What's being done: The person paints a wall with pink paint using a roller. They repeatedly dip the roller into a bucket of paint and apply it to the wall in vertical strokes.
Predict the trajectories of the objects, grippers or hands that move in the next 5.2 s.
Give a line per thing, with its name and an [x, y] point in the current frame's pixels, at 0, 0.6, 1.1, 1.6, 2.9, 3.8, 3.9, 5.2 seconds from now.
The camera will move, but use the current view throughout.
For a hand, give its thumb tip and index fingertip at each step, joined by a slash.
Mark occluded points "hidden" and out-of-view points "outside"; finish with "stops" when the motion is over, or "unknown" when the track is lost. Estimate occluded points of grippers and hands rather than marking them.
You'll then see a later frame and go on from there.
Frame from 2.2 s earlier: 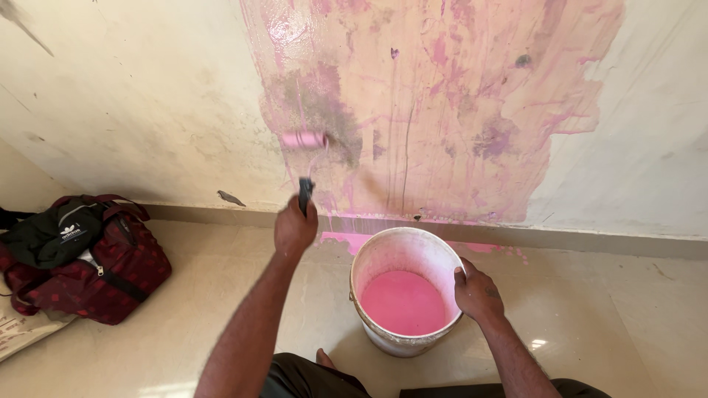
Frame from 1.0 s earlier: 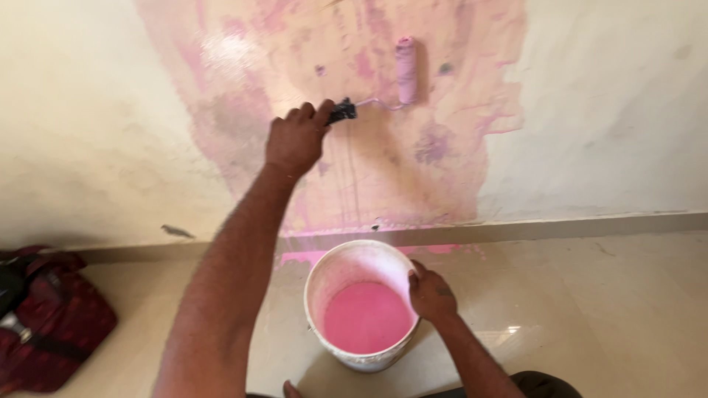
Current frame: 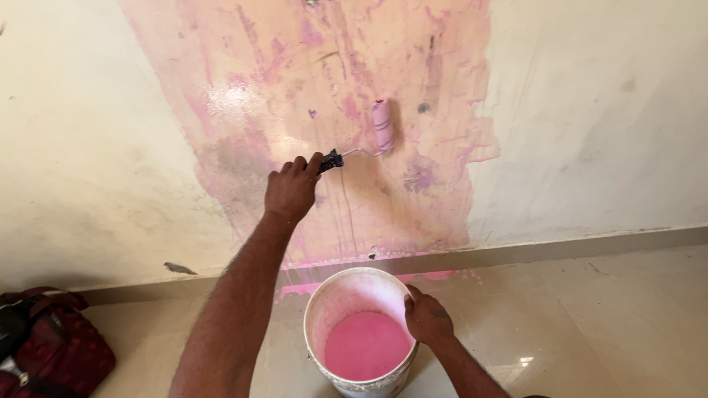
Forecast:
small paint roller with black handle: [360, 147] [264, 170] [257, 152] [241, 1] [272, 238] [281, 157] [283, 141] [290, 256]
left hand: [317, 178]/[317, 156] [228, 213]/[222, 192] [249, 204]/[236, 188] [234, 63]/[215, 45] [274, 275]/[264, 266] [280, 203]/[268, 189] [279, 189]/[268, 173] [293, 292]/[285, 283]

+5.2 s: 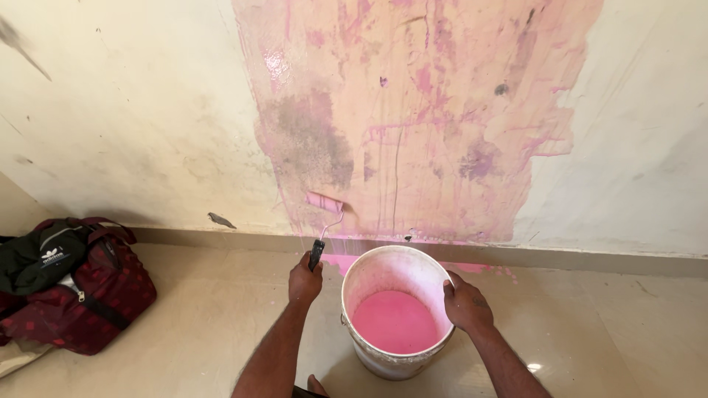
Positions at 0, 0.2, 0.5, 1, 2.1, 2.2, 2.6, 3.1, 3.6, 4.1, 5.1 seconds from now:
small paint roller with black handle: [323, 227] [323, 235] [322, 247] [321, 247] [354, 227] [363, 224] [393, 215] [477, 204] [509, 183] [424, 172] [375, 160]
white paint bucket: [398, 311] [399, 311] [399, 310] [397, 312] [394, 313] [392, 313] [385, 313] [383, 317] [384, 317] [386, 312] [384, 311]
left hand: [322, 262]/[315, 252] [325, 268]/[318, 260] [321, 276]/[316, 274] [313, 285]/[306, 273] [335, 266]/[330, 248] [339, 260]/[337, 242] [350, 232]/[361, 216] [430, 218]/[442, 205] [460, 196]/[469, 185] [384, 197]/[388, 178] [336, 194]/[336, 172]
right hand: [446, 282]/[448, 272] [448, 283]/[449, 272] [449, 282]/[449, 272] [447, 284]/[447, 273] [443, 285]/[443, 274] [442, 285]/[442, 274] [437, 286]/[437, 276] stops

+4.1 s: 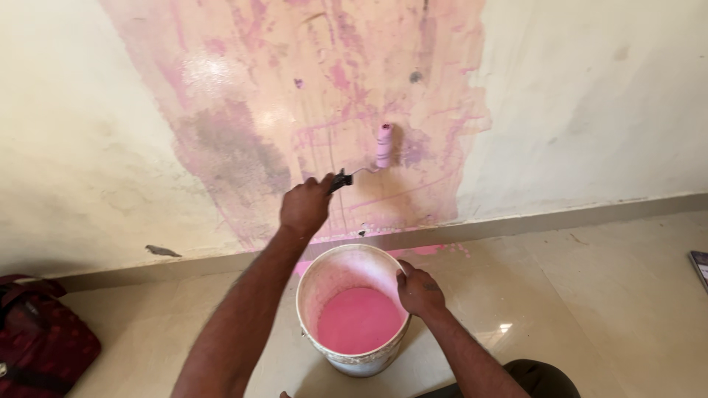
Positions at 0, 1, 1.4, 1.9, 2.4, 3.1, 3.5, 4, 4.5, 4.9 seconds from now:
small paint roller with black handle: [365, 165] [315, 160] [388, 138] [459, 121] [410, 114] [415, 109] [465, 99] [405, 125] [313, 159] [247, 170]
white paint bucket: [353, 308] [351, 308] [337, 310] [341, 312] [332, 308] [338, 309] [338, 313] [334, 312] [341, 306] [348, 301]
left hand: [330, 196]/[331, 176] [280, 202]/[277, 178] [350, 178]/[349, 153] [417, 160]/[417, 133] [370, 154]/[369, 128] [375, 150]/[374, 123] [420, 139]/[421, 111] [363, 162]/[366, 135] [276, 196]/[274, 172] [218, 215]/[210, 191]
right hand: [399, 272]/[399, 261] [396, 273]/[397, 263] [380, 281]/[382, 270] [370, 285]/[373, 274] [376, 282]/[379, 271] [379, 282]/[383, 271] [375, 287]/[380, 274] [378, 283]/[383, 272] [384, 278]/[387, 267] [389, 273]/[391, 264]

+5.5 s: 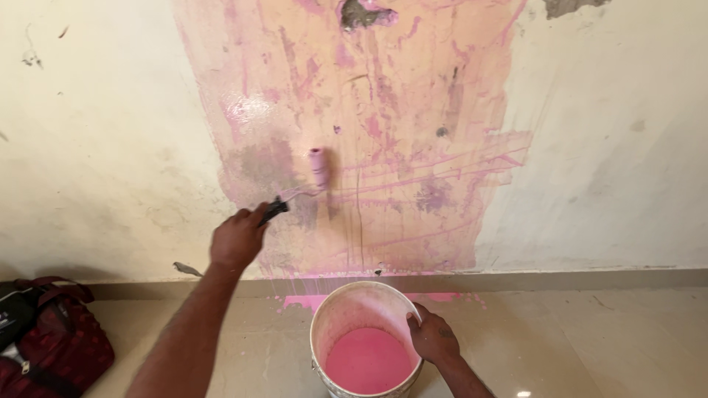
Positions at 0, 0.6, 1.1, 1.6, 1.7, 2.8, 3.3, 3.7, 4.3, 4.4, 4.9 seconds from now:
small paint roller with black handle: [300, 189] [449, 190] [459, 206] [365, 228] [349, 230] [308, 227] [428, 201] [381, 200] [254, 216] [251, 216] [325, 196]
left hand: [267, 225]/[267, 202] [408, 213]/[414, 195] [413, 222]/[422, 208] [331, 253]/[333, 234] [314, 258]/[316, 238] [273, 256]/[274, 239] [389, 227]/[388, 210] [343, 230]/[343, 214] [223, 251]/[219, 233] [221, 252]/[216, 235] [290, 229]/[290, 210]
right hand: [410, 314]/[411, 304] [395, 322]/[402, 309] [395, 323]/[402, 311] [408, 318]/[410, 306] [410, 318]/[412, 307] [412, 317]/[414, 306] [402, 318]/[407, 307] [402, 319]/[408, 307] [414, 315]/[418, 302] [413, 315]/[418, 302] [404, 316]/[408, 303]

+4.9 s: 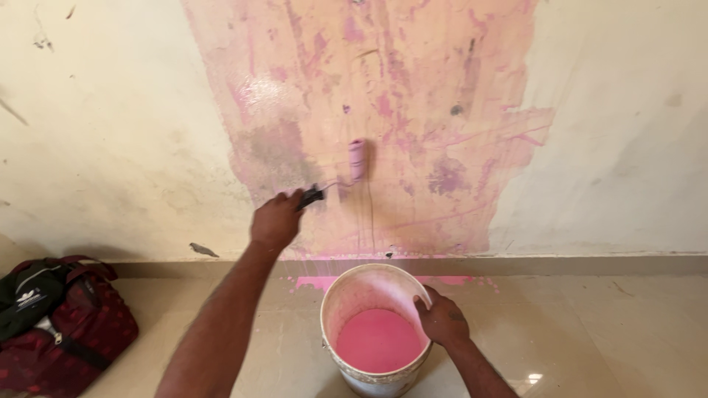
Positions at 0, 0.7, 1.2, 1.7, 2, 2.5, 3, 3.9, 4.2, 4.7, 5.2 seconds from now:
small paint roller with black handle: [336, 179] [434, 137] [296, 138] [251, 137] [334, 157] [496, 130] [451, 109] [241, 126] [311, 129] [456, 113] [468, 150]
left hand: [302, 212]/[301, 193] [394, 165]/[390, 147] [260, 175]/[257, 157] [219, 176]/[212, 162] [298, 190]/[297, 175] [453, 159]/[451, 142] [404, 137]/[403, 121] [207, 166]/[198, 153] [272, 162]/[270, 141] [413, 145]/[410, 128] [424, 177]/[423, 159]
right hand: [416, 299]/[421, 286] [410, 299]/[418, 287] [419, 300]/[427, 286] [417, 298]/[425, 284] [410, 300]/[418, 287] [401, 302]/[410, 290] [407, 301]/[416, 288] [424, 300]/[432, 284] [419, 303]/[427, 288] [405, 307]/[415, 294] [406, 308]/[416, 295]

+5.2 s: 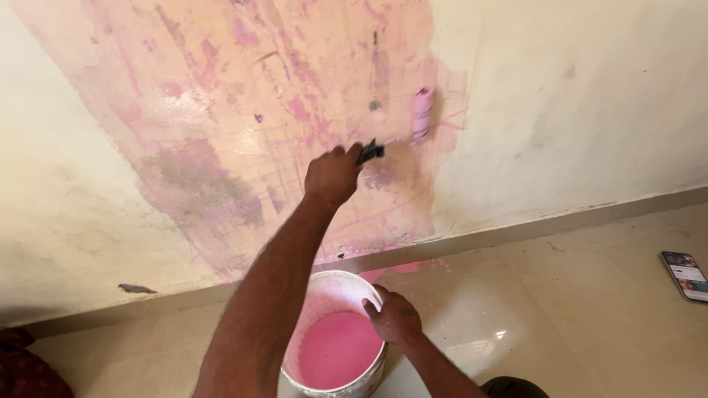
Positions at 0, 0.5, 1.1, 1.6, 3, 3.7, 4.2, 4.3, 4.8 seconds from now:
small paint roller with black handle: [398, 136] [300, 231] [224, 288] [243, 291] [328, 266] [352, 237] [353, 235] [361, 235] [409, 237]
white paint bucket: [333, 334] [341, 334] [349, 335] [352, 337] [344, 342] [336, 337] [341, 325] [341, 325] [357, 322]
left hand: [360, 169]/[356, 151] [262, 257]/[262, 242] [204, 324]/[195, 312] [223, 330]/[217, 318] [298, 290]/[292, 283] [325, 263]/[314, 263] [353, 297]/[328, 264] [354, 308]/[330, 276] [307, 322]/[306, 326]
right hand: [364, 302]/[373, 287] [375, 299]/[381, 281] [382, 301]/[389, 281] [385, 303]/[390, 284] [378, 309]/[384, 291] [365, 283]/[374, 270] [344, 277]/[338, 286] [355, 279]/[350, 285] [442, 278]/[447, 268]

